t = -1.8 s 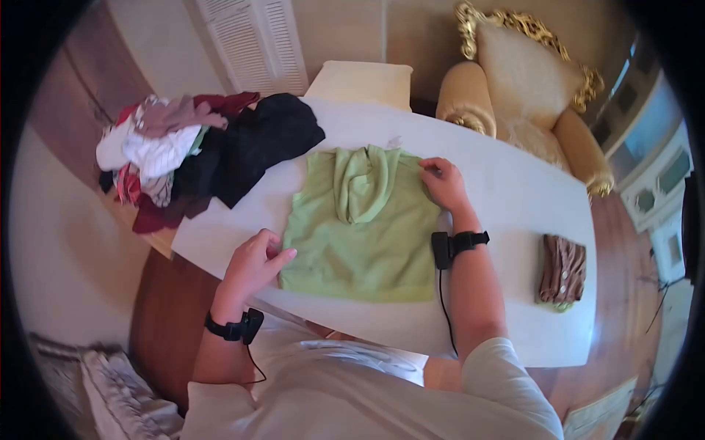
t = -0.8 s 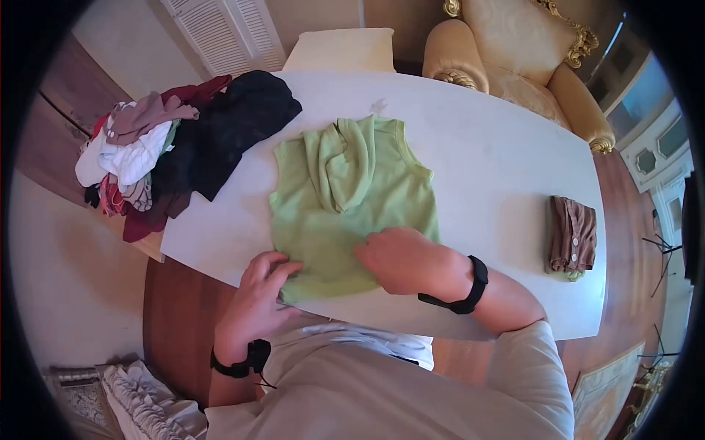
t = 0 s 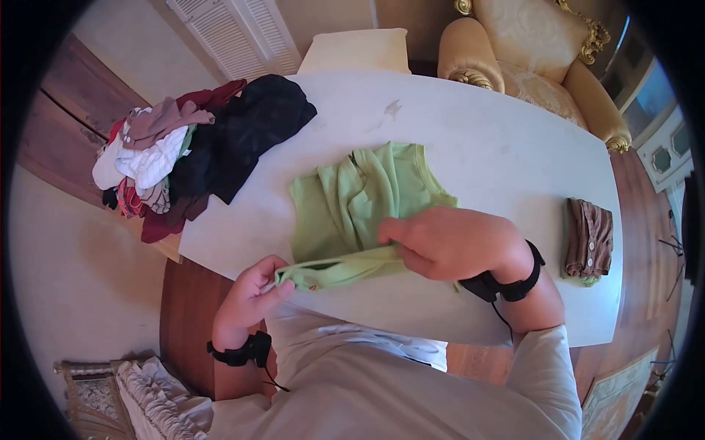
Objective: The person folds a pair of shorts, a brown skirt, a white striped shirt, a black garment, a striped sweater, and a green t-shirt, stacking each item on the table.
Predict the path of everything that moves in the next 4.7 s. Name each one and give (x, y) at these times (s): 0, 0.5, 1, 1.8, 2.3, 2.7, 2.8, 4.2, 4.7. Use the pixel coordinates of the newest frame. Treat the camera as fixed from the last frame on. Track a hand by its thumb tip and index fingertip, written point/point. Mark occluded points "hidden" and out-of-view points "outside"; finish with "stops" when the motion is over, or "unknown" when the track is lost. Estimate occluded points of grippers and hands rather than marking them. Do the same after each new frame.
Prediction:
green sleeveless hooded top: (372, 223) (363, 237) (367, 196) (368, 190) (377, 185) (377, 185) (377, 185) (380, 219) (380, 223)
left hand: (291, 285)/(293, 278) (277, 268)/(290, 261) (292, 196)/(289, 185) (348, 204)/(338, 160) (367, 218)/(344, 163) (373, 201)/(361, 156) (376, 199)/(371, 161) (341, 211)/(334, 220) (338, 204)/(336, 182)
right hand: (410, 261)/(393, 240) (444, 238)/(423, 224) (417, 174)/(427, 139) (389, 199)/(383, 152) (393, 209)/(394, 158) unknown

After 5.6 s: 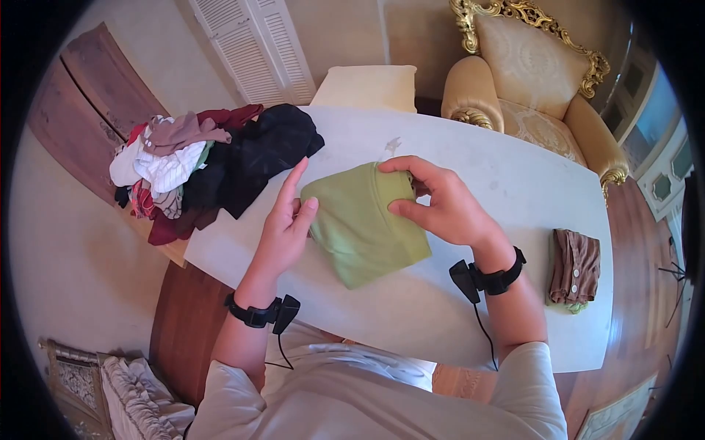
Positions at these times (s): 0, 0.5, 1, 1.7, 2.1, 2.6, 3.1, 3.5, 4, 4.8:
green sleeveless hooded top: (365, 223) (366, 216) (370, 217) (378, 220) (374, 208) (396, 181) (390, 172) (391, 179) (388, 228) (388, 206)
left hand: (317, 205)/(306, 169) (335, 228)/(332, 186) (329, 224)/(329, 197) (353, 248)/(366, 212) (347, 222)/(359, 201) (367, 192)/(377, 174) (376, 197)/(385, 170) (373, 187)/(384, 175) (379, 219)/(398, 196) (369, 180)/(389, 175)
right hand: (399, 209)/(386, 172) (401, 199)/(392, 167) (410, 187)/(408, 170) (406, 169)/(403, 164) (407, 161)/(400, 153) (422, 171)/(420, 163) (413, 198)/(404, 161) (418, 213)/(410, 169) (422, 222)/(400, 187) (417, 170)/(418, 161)

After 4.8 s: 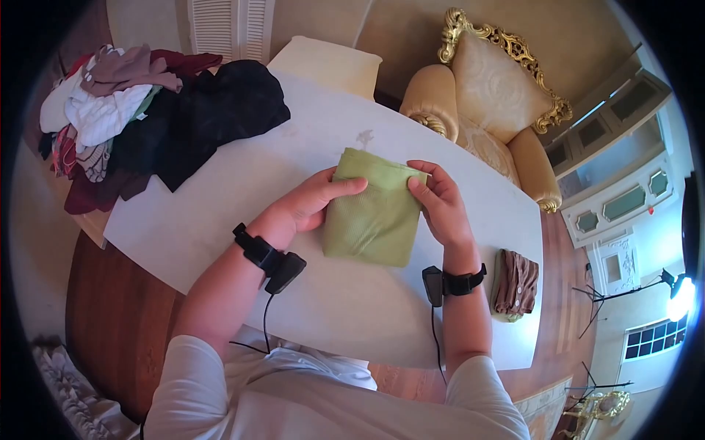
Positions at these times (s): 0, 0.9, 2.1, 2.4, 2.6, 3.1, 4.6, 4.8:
green sleeveless hooded top: (373, 209) (368, 196) (374, 211) (388, 200) (401, 186) (402, 186) (383, 217) (378, 242)
left hand: (365, 179)/(375, 174) (355, 163)/(364, 163) (366, 177)/(376, 178) (371, 189)/(372, 168) (370, 226)/(375, 161) (362, 197)/(377, 155) (375, 205)/(384, 195) (375, 231)/(386, 219)
right hand: (413, 179)/(408, 166) (407, 175)/(402, 181) (408, 175)/(395, 173) (425, 172)/(418, 166) (444, 167)/(432, 156) (449, 164)/(443, 154) (418, 180)/(408, 170) (410, 217)/(399, 205)

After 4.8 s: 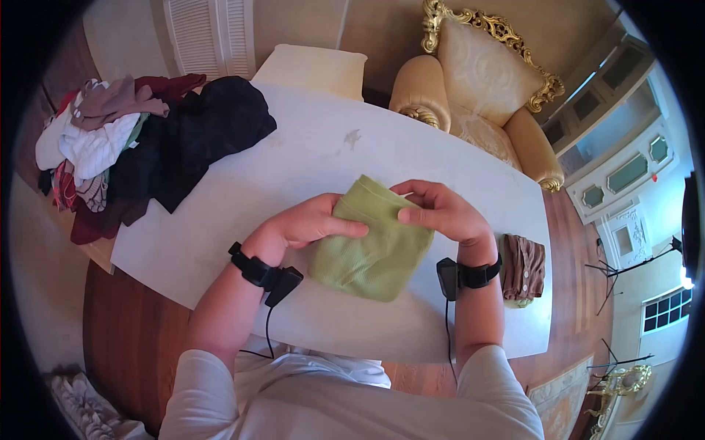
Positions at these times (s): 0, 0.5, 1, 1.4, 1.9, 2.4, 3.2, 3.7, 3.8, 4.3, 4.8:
green sleeveless hooded top: (371, 241) (374, 204) (374, 189) (374, 185) (380, 190) (382, 197) (547, 258) (554, 265) (552, 265) (558, 264) (550, 267)
left hand: (366, 230)/(378, 217) (333, 168)/(359, 174) (324, 149)/(346, 155) (342, 169)/(353, 159) (361, 213)/(366, 171) (351, 190)/(361, 191) (361, 199)/(365, 207) stops
right hand: (399, 212)/(388, 202) (406, 178)/(395, 171) (411, 165)/(400, 156) (411, 163)/(403, 158) (409, 169)/(405, 158) (402, 188)/(399, 162) (554, 263)/(555, 249) (553, 272)/(552, 262) (549, 276)/(549, 266) (558, 278)/(562, 267) (541, 282)/(546, 274)

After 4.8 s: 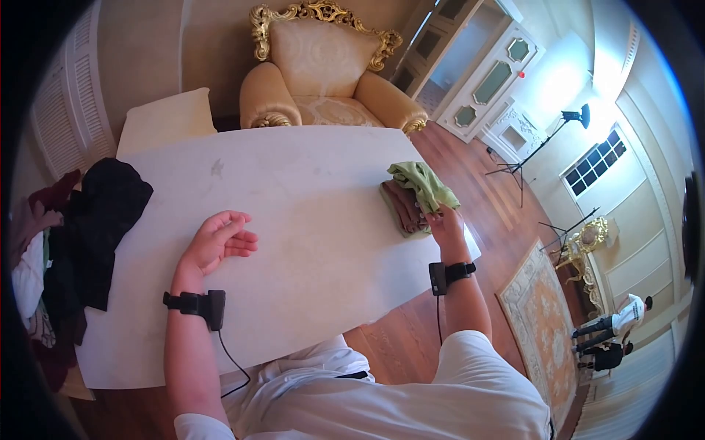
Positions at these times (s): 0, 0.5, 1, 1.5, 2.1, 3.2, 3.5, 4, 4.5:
left hand: (241, 216)/(249, 222) (242, 217)/(249, 224) (243, 215)/(251, 223) (243, 217)/(249, 222) (242, 217)/(249, 223) (183, 193)/(184, 193) (70, 208)/(60, 202) unknown
right hand: (434, 204)/(435, 195) (436, 176)/(442, 164) (405, 196)/(408, 177) (392, 192)/(396, 169) unknown

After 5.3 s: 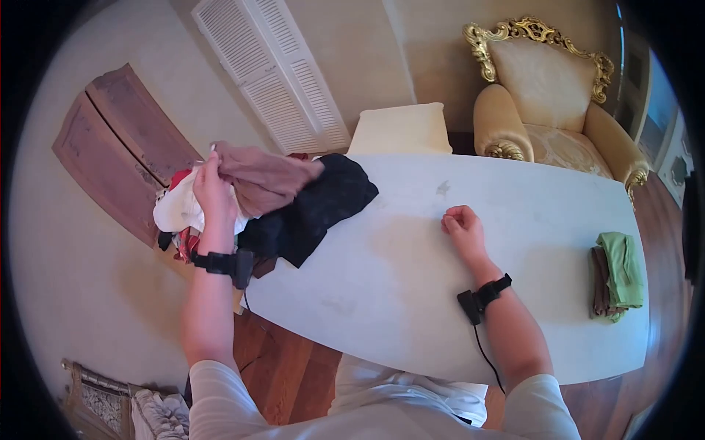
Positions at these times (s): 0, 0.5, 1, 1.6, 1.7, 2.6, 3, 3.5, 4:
pinkish-brown garment with straps and buttons: (262, 179) (436, 260) (430, 259) (430, 265) (430, 266) (447, 267) (443, 273) (435, 274) (435, 275)
left hand: (211, 153)/(216, 157) (406, 229)/(402, 218) (396, 216)/(392, 217) (402, 235)/(406, 215) (405, 230)/(407, 209) (408, 259)/(416, 231) (413, 236)/(418, 215) (407, 239)/(419, 216) (409, 244)/(417, 223)
right hand: (447, 216)/(447, 215) (458, 201)/(449, 205) (454, 228)/(443, 209) (457, 226)/(442, 208) (455, 221)/(443, 205) (471, 229)/(461, 220) (448, 236)/(446, 221) (442, 250)/(422, 217) (453, 237)/(452, 225)

